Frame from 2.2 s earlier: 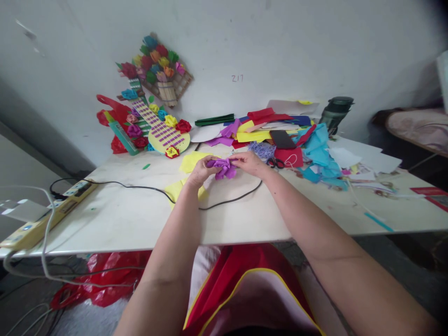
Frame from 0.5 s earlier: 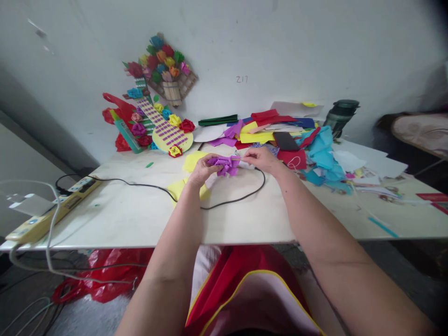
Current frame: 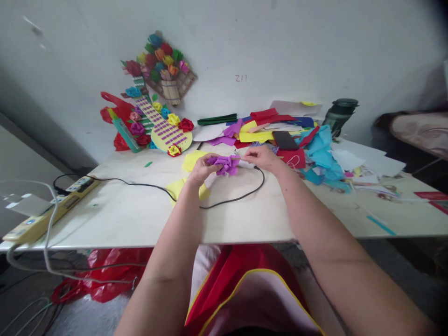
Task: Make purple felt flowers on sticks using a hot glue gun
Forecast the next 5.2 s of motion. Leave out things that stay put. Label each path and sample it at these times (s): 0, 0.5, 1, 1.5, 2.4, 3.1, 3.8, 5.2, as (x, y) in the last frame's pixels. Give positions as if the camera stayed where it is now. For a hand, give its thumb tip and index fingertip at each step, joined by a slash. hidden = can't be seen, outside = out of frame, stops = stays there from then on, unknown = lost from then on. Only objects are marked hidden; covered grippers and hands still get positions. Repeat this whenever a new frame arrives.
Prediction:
left hand: (224, 167)/(221, 159) (224, 168)/(222, 160) (223, 168)/(220, 160) (222, 168)/(221, 161) (221, 169)/(222, 160) (221, 168)/(221, 160) (221, 168)/(221, 158) (222, 161)/(217, 149)
right hand: (241, 159)/(246, 162) (242, 159)/(246, 162) (243, 158)/(246, 162) (243, 158)/(245, 160) (243, 158)/(245, 159) (244, 157)/(245, 160) (244, 156)/(247, 158) (233, 159)/(236, 161)

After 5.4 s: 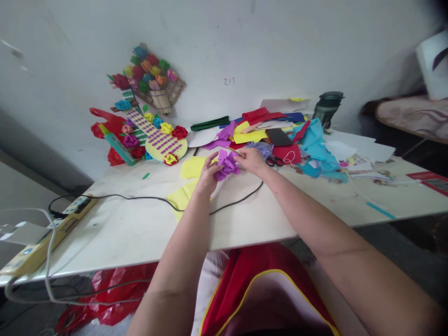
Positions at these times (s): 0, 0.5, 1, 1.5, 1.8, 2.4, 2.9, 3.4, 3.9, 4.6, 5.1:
purple craft flower: (226, 164) (226, 174) (225, 180) (222, 177) (223, 178) (224, 180) (223, 180) (221, 182) (222, 182) (227, 181) (227, 181)
thin wooden stick: (234, 152) (233, 158) (227, 160) (224, 155) (227, 163) (226, 164) stops
left hand: (223, 166)/(218, 153) (222, 162)/(221, 163) (222, 168)/(220, 169) (220, 166)/(217, 170) (221, 167)/(218, 170) (222, 168)/(221, 168) (221, 169)/(221, 170) (220, 166)/(220, 169) (222, 167)/(219, 172) (225, 169)/(223, 173) (226, 169)/(224, 170)
right hand: (234, 157)/(236, 161) (230, 164)/(237, 166) (225, 166)/(231, 168) (230, 158)/(229, 162) (229, 164)/(222, 156) (230, 166)/(223, 163) (229, 168)/(221, 164) (229, 169)/(221, 166) (229, 167)/(221, 164) (227, 167)/(227, 169) (227, 166)/(224, 167)

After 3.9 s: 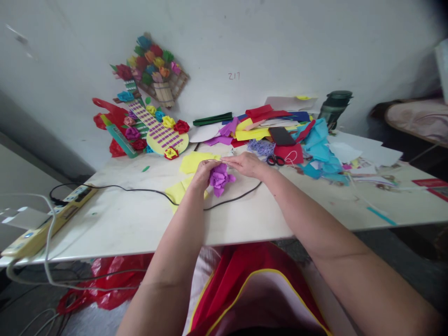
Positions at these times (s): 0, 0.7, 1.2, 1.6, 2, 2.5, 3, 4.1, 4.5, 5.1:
purple craft flower: (220, 178) (225, 178) (226, 178) (226, 177) (226, 177) (226, 176) (225, 173) stops

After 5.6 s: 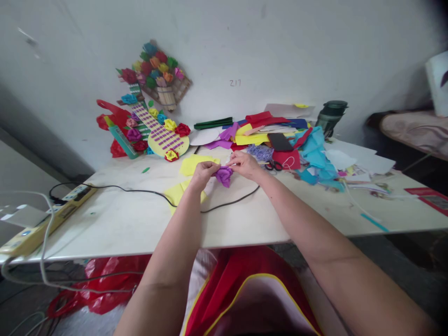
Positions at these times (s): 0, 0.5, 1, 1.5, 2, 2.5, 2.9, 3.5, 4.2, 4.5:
purple craft flower: (225, 175) (225, 175) (224, 173) (226, 170) (225, 170) (225, 171) (225, 171) (224, 172) (225, 172) (221, 167)
left hand: (223, 165)/(219, 171) (224, 166)/(220, 171) (220, 160)/(217, 168) (223, 168)/(218, 165) (225, 169)/(222, 162) (219, 162)/(220, 165) (219, 167)/(219, 168) (218, 166)/(219, 168) (221, 163)/(219, 169) (215, 158)/(214, 165)
right hand: (229, 167)/(225, 167) (230, 167)/(226, 170) (232, 164)/(226, 167) (234, 162)/(227, 165) (234, 162)/(230, 168) (232, 162)/(228, 165) (232, 162)/(227, 164) (234, 163)/(228, 165) (232, 163)/(226, 165) (234, 156)/(231, 157)

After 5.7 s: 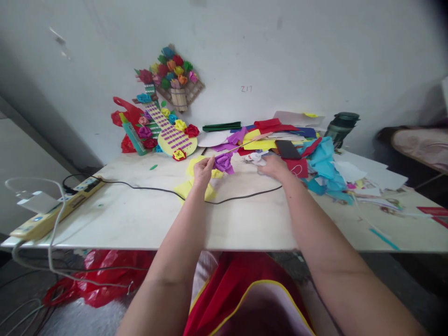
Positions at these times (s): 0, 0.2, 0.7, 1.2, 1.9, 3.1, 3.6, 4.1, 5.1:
purple craft flower: (223, 163) (222, 164) (226, 166) (228, 168) (229, 169) (229, 169) (229, 169) (214, 160) (228, 172)
thin wooden stick: (229, 152) (228, 151) (231, 157) (233, 158) (232, 159) (232, 160) (232, 159) (221, 144) (234, 161)
white hot glue gun: (255, 160) (263, 154) (256, 152) (254, 154) (252, 156) (253, 156) (256, 153) (254, 159) (246, 169)
left hand: (215, 156)/(215, 165) (215, 157)/(214, 166) (219, 159)/(218, 169) (221, 160)/(217, 172) (222, 159)/(218, 172) (222, 159)/(219, 171) (222, 159)/(219, 170) (205, 151)/(206, 161) (222, 160)/(220, 170)
right hand: (258, 168)/(258, 165) (257, 165)/(265, 165) (249, 166)/(258, 165) (246, 168)/(256, 166) (246, 167)/(249, 164) (246, 167)/(248, 163) (247, 166)/(254, 164) (249, 169)/(249, 162) (242, 162)/(240, 154)

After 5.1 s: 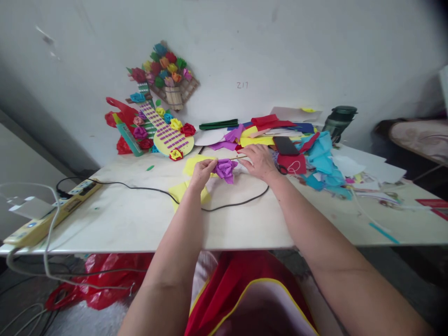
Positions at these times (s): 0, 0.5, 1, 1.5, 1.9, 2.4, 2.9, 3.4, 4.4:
left hand: (219, 159)/(218, 168) (225, 163)/(222, 173) (226, 166)/(225, 168) (227, 172)/(225, 166) (228, 174)/(226, 167) (228, 174)/(227, 166) (229, 175)/(227, 167) (229, 175)/(227, 167) (226, 167)/(226, 170)
right hand: (240, 160)/(238, 152) (237, 165)/(230, 163) stops

